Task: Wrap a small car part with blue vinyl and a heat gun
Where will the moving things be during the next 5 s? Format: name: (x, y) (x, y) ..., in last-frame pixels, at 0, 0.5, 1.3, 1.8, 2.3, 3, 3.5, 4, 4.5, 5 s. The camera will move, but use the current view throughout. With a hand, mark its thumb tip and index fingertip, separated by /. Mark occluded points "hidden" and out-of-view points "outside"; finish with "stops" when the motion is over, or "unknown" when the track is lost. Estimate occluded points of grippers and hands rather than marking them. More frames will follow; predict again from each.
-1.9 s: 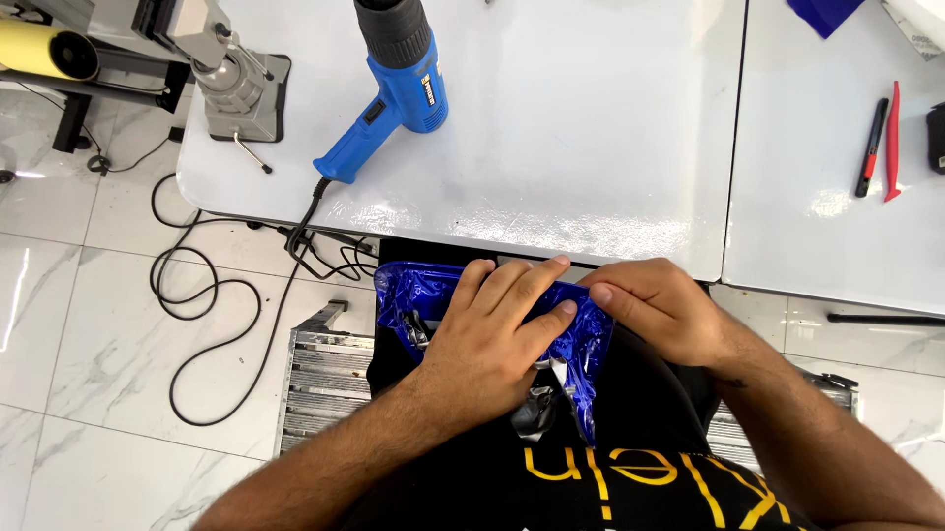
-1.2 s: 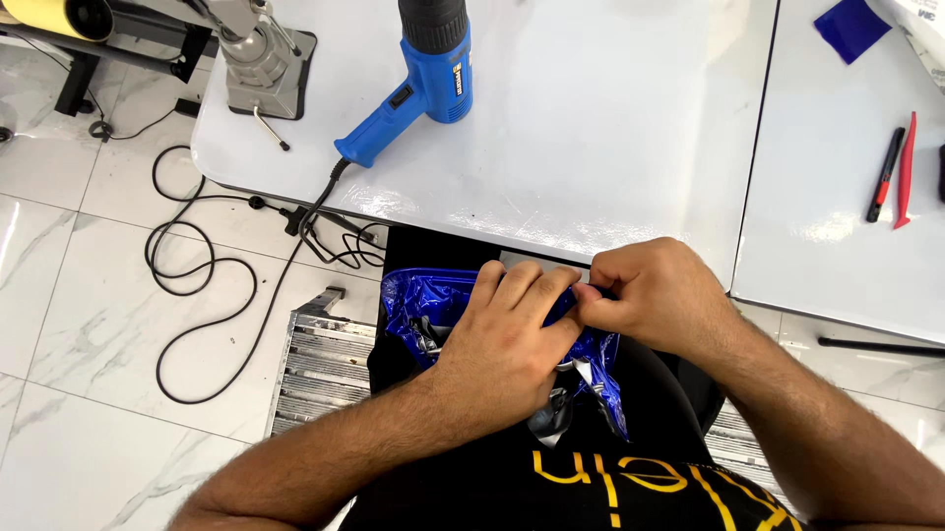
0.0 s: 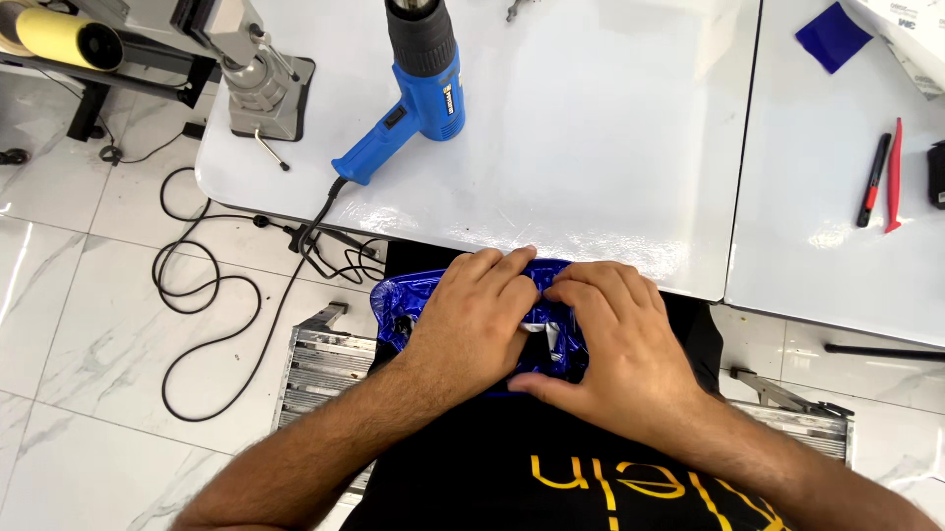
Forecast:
blue vinyl-wrapped car panel: (495, 324) (490, 335) (489, 332) (487, 345) (492, 346) (487, 348) (476, 356) (464, 340) (494, 240) outside
left hand: (510, 321)/(520, 302) (523, 342)/(498, 316) (506, 326)/(504, 285) (512, 334)/(500, 320) (512, 357)/(495, 339) (523, 367)/(527, 316) (528, 368)/(534, 321) (490, 343)/(498, 306) (423, 219)/(433, 186) outside
right hand: (510, 386)/(550, 293) (566, 373)/(587, 358) (532, 345)/(536, 289) (542, 333)/(550, 340) (573, 351)/(569, 353) (577, 349)/(566, 359) (577, 373)/(551, 364) (585, 374)/(511, 336) (539, 236)/(537, 295) (579, 14)/outside

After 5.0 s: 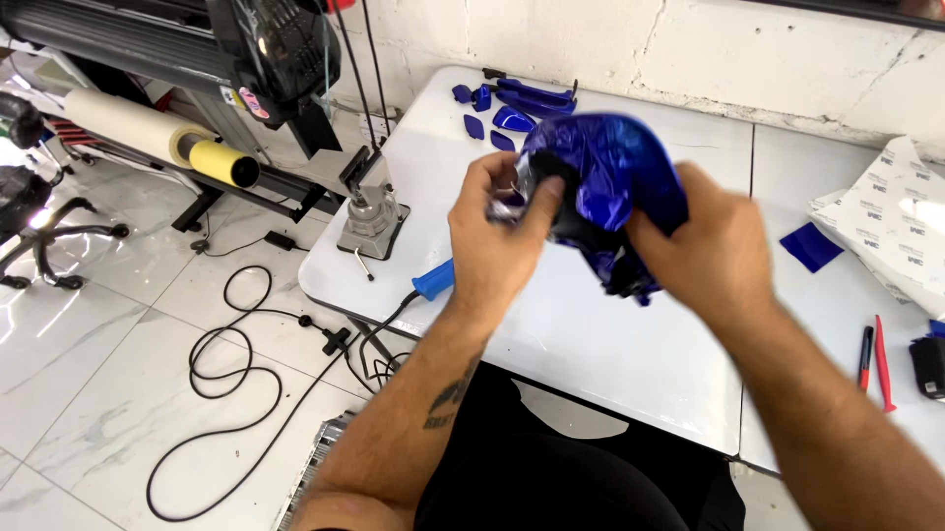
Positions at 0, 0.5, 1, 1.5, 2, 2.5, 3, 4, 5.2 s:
blue vinyl-wrapped car panel: (602, 192) (536, 115) (518, 108) (563, 115) (672, 365) (601, 454) (588, 460) (565, 467) (577, 456)
left hand: (558, 183)/(518, 163) (500, 161)/(495, 179) (508, 138)/(495, 167) (520, 148)/(506, 157) (697, 346)/(666, 393) (652, 452)/(639, 468) (646, 511)/(626, 523) outside outside
right hand: (625, 218)/(655, 205) (564, 104)/(583, 81) (594, 87)/(579, 72) (624, 116)/(626, 84) (634, 489)/(648, 476) (715, 402)/(652, 398) (693, 469)/(662, 421) (662, 478)/(646, 418) (670, 452)/(633, 395)

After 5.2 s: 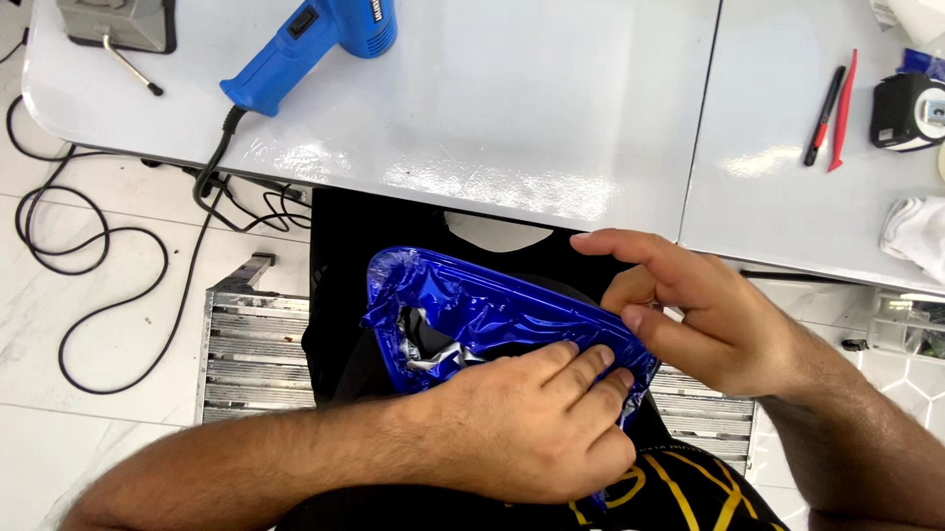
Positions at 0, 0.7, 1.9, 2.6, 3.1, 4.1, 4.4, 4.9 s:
blue vinyl-wrapped car panel: (505, 336) (524, 366) (497, 373) (490, 371) (493, 369) (511, 327) (510, 334) (502, 344)
left hand: (617, 436)/(592, 429) (563, 323)/(533, 303) (543, 336)/(503, 323) (538, 336)/(499, 318) (522, 326)/(496, 307) (530, 287)/(496, 256) (521, 285)/(491, 258) (519, 295)/(491, 269)
right hand: (626, 309)/(579, 239) (659, 324)/(620, 327) (604, 312)/(597, 319) (628, 296)/(593, 277) (600, 312)/(614, 335) (605, 269)/(638, 290) (621, 275)/(589, 289) (592, 285)/(624, 301)

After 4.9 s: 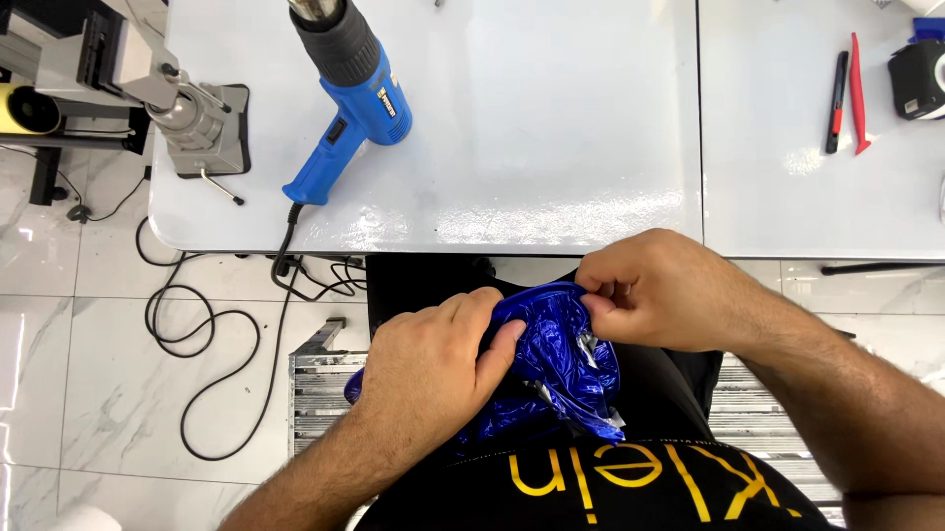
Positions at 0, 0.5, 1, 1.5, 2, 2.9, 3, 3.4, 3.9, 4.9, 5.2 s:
blue vinyl-wrapped car panel: (514, 369) (514, 344) (520, 337) (518, 333) (503, 241) (524, 265) (529, 267) (535, 270) (518, 266) (506, 260) (495, 263)
left hand: (518, 323)/(494, 304) (487, 300)/(479, 292) (488, 293)/(484, 275) (487, 290)/(483, 268) (424, 203)/(452, 213) (458, 250)/(477, 249) (461, 248)/(483, 245) (473, 250)/(491, 247) (461, 244)/(481, 239) (545, 257)/(580, 245) (533, 273)/(556, 266)
right hand: (593, 306)/(622, 316) (594, 318)/(542, 295) (589, 281)/(543, 267) (582, 273)/(540, 260) (563, 266)/(525, 248) (607, 224)/(597, 236) (618, 219)/(593, 231) (614, 222)/(607, 226) (614, 221)/(569, 224) (591, 227)/(553, 240) (582, 233)/(549, 249)

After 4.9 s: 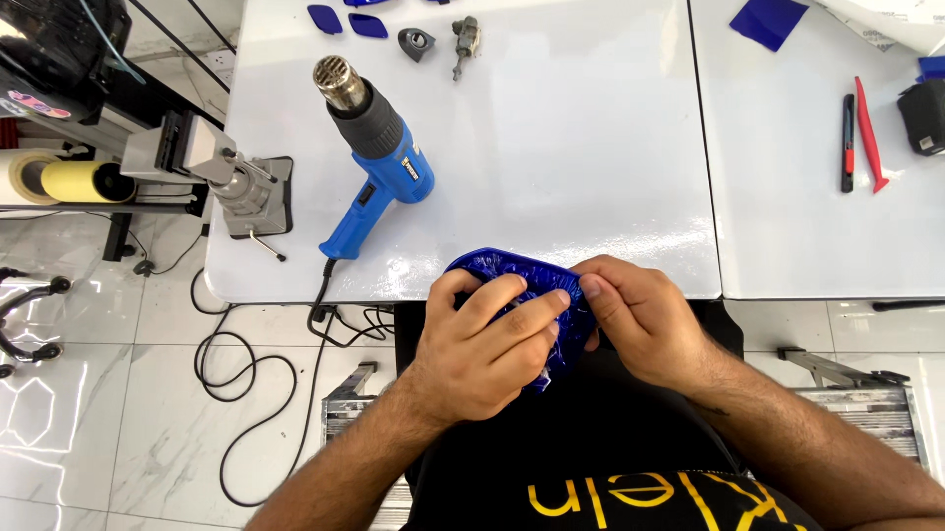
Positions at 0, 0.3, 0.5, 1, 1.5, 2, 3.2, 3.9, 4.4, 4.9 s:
blue vinyl-wrapped car panel: (509, 313) (501, 316) (490, 324) (498, 337) (522, 323) (531, 330) (511, 330) stops
left hand: (537, 313)/(571, 300) (528, 328)/(553, 319) (537, 346)/(554, 336) (571, 366)/(566, 364) (526, 363)/(491, 243) (545, 364)/(510, 259) (528, 374)/(461, 272) (538, 391)/(466, 280) (528, 382)/(463, 276) (530, 378)/(468, 272)
right hand: (592, 278)/(558, 291) (585, 284)/(555, 299) (576, 295)/(554, 310) (598, 306)/(596, 323) (602, 313)/(618, 337) (610, 314)/(617, 343) (587, 329)/(556, 296) (587, 313)/(582, 317) (585, 306)/(551, 288) (585, 317)/(557, 288)

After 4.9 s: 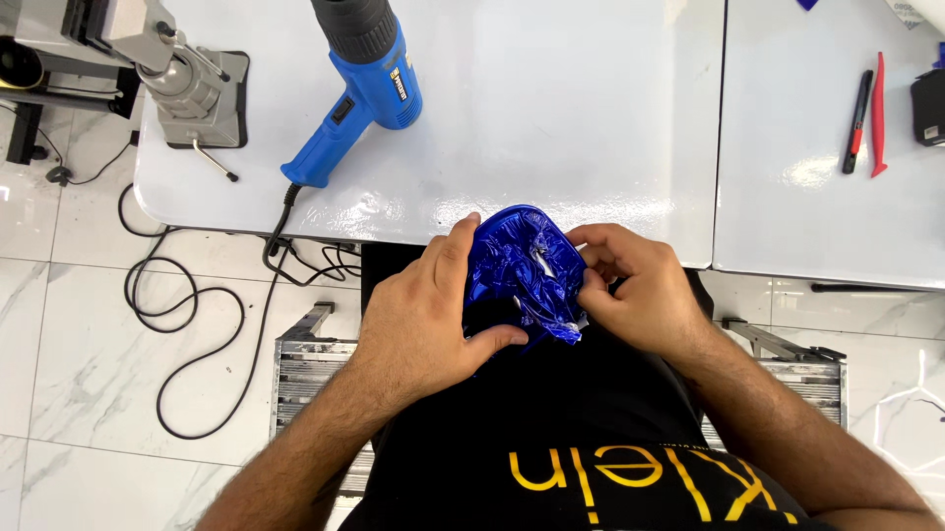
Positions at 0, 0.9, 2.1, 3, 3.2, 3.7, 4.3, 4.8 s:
blue vinyl-wrapped car panel: (511, 286) (512, 286) (518, 289) (523, 292) (523, 294) (517, 296) (574, 161) outside
left hand: (529, 338)/(471, 215) (535, 350)/(477, 221) (536, 338)/(490, 223) (537, 333)/(496, 224) (537, 335)/(497, 224) (522, 314)/(493, 218) (508, 243)/(458, 40) (430, 278)/(425, 271)
right hand: (591, 277)/(564, 243) (579, 257)/(584, 263) (570, 233)/(550, 231) (575, 231)/(549, 236) (573, 239)/(559, 249) (565, 214)/(551, 225) (602, 211)/(570, 180) outside

